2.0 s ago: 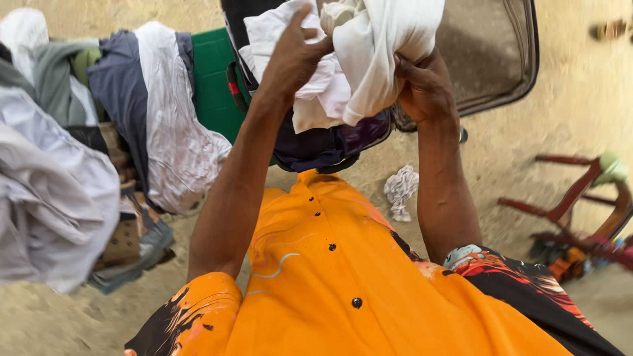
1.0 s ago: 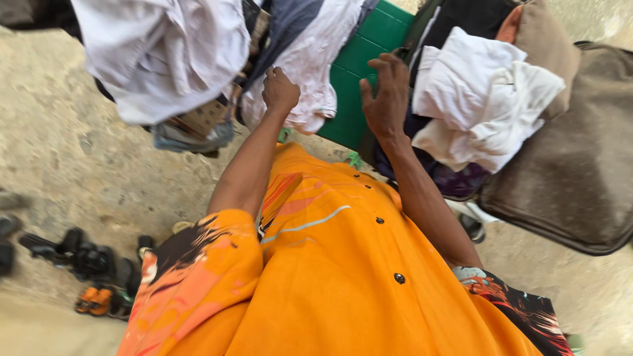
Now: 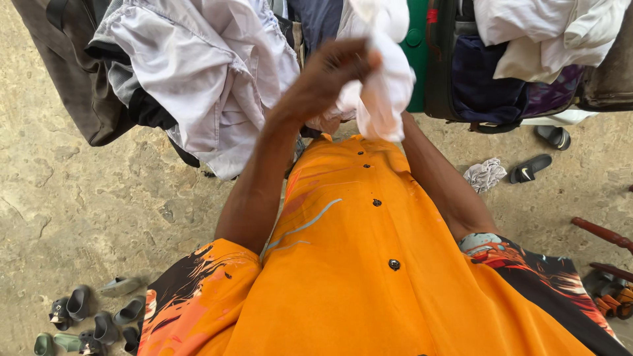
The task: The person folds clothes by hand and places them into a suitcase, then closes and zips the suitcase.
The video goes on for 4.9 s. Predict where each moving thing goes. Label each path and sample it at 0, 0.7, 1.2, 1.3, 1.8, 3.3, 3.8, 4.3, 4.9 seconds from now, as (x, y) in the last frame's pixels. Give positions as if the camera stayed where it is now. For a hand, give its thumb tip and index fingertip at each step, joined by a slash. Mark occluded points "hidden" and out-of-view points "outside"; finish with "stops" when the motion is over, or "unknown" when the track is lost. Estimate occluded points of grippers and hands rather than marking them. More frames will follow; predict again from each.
white undershirt: (381, 69) (448, 113) (471, 171) (466, 162) (465, 138) (429, 128) (455, 105) (508, 106) (523, 102)
left hand: (370, 60)/(378, 69) (446, 106)/(433, 92) (492, 142)/(490, 142) (495, 142)/(497, 138) (522, 183)/(504, 185) (390, 106)/(388, 107) (378, 105)/(384, 103) (468, 158)/(430, 102) (396, 114)/(395, 109)
right hand: (344, 94)/(346, 75) (513, 101)/(494, 109) (592, 143)/(590, 144) (533, 156)/(526, 155) (458, 131)/(450, 132) (464, 129)/(456, 123) (554, 118)/(545, 105) (599, 129)/(559, 101) outside

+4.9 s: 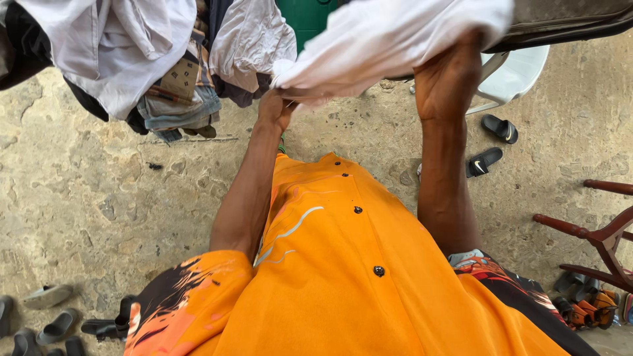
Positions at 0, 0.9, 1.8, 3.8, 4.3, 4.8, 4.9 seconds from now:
white undershirt: (386, 44) (352, 56) (354, 80) (354, 73) (322, 67) (330, 57) (346, 49)
left hand: (287, 80)/(291, 78) (342, 68)/(330, 55) (378, 71)/(378, 81) (349, 90)/(345, 89) (323, 63)/(318, 30) (290, 48)/(291, 37) (282, 47)/(292, 35)
right hand: (467, 27)/(442, 10) (384, 44)/(383, 45) (334, 90)/(329, 89) unknown

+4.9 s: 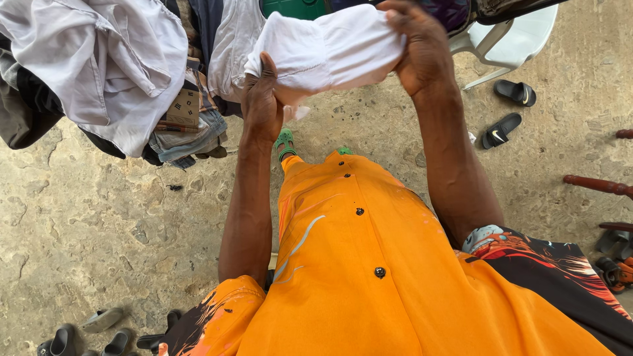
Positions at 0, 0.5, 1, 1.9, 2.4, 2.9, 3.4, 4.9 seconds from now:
white undershirt: (326, 51) (324, 70) (359, 72) (369, 75) (390, 72) (390, 69) (402, 66) (377, 57)
left hand: (265, 61)/(273, 48) (299, 55)/(303, 45) (320, 102)/(316, 100) (303, 73)/(308, 65) (356, 73)/(351, 66) (322, 32)/(327, 39) (334, 65)/(322, 49) (268, 34)/(274, 34)
right hand: (388, 20)/(382, 14) (354, 52)/(357, 48) (380, 49)/(384, 41) (406, 51)/(404, 48) (428, 53)/(424, 47) (445, 59)/(446, 49) (480, 37)/(482, 30) outside/(474, 2)

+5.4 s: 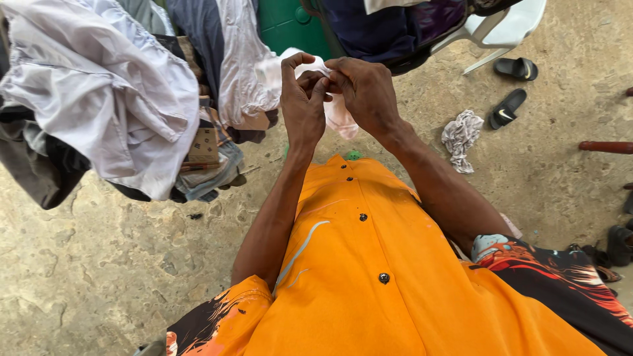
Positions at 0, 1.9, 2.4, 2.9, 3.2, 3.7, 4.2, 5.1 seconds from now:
white undershirt: (321, 87) (426, 35) (389, 92) (404, 63) (478, 29) outside outside outside
left hand: (325, 76)/(310, 57) (411, 108)/(401, 85) (358, 27)/(367, 34) (383, 80)/(380, 46) (476, 29)/(463, 21) outside outside (324, 20)/(311, 23)

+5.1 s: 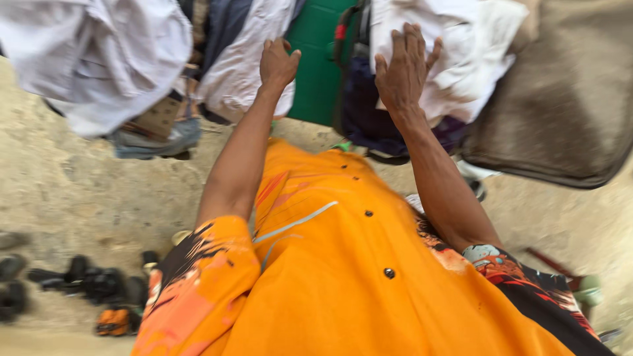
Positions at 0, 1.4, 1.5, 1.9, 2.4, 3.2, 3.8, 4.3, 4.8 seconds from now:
wrinkled white undershirt: (247, 64) (314, 89) (340, 117) (400, 302) (420, 285) (418, 281) (408, 278) (422, 270) (427, 251)
left hand: (297, 52)/(285, 46) (271, 157)/(268, 121) (288, 189)/(293, 162) outside/(422, 343) (465, 314)/(460, 312) outside/(438, 330) (438, 293)/(443, 285) (397, 248)/(397, 240) (413, 259)/(419, 251)
right hand: (377, 58)/(394, 33) (326, 124)/(328, 119) (352, 168)/(352, 168) (428, 348)/(435, 349) outside (434, 284)/(427, 285) (432, 312)/(425, 313) (457, 338)/(445, 333) outside/(442, 350)

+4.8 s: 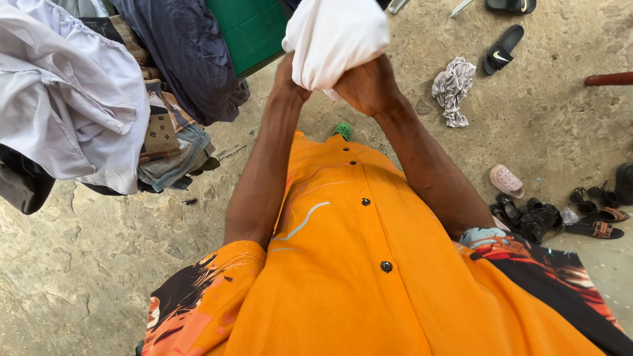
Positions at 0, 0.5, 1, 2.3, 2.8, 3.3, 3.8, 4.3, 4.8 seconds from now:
wrinkled white undershirt: (334, 40) (392, 36) (365, 28) (389, 62) (354, 58) (361, 69) (377, 48) (350, 55) (357, 45)
left hand: (304, 44)/(315, 40) (272, 60)/(278, 59) outside (307, 66)/(320, 62) (317, 47)/(360, 23) (361, 118)/(366, 85) (331, 124)/(317, 106) (354, 52)/(351, 57) (347, 51)/(343, 25)
right hand: (337, 44)/(326, 52) (513, 8)/(493, 7) unknown

